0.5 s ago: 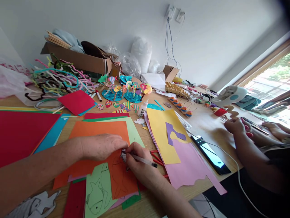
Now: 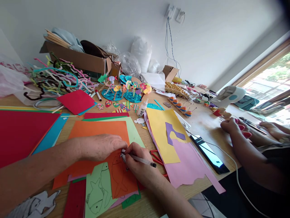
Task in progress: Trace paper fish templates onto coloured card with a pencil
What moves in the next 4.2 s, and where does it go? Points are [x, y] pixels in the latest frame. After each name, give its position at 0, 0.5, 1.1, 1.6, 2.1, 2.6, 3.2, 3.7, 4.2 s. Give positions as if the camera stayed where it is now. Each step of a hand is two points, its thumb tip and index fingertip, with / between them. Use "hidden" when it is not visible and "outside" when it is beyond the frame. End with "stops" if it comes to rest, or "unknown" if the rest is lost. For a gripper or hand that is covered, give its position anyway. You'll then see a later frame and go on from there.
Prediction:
left hand: [112, 150]/[124, 156] [116, 151]/[125, 159] [115, 152]/[125, 162] [116, 152]/[123, 161] [122, 151]/[122, 162] [124, 153]/[123, 160] stops

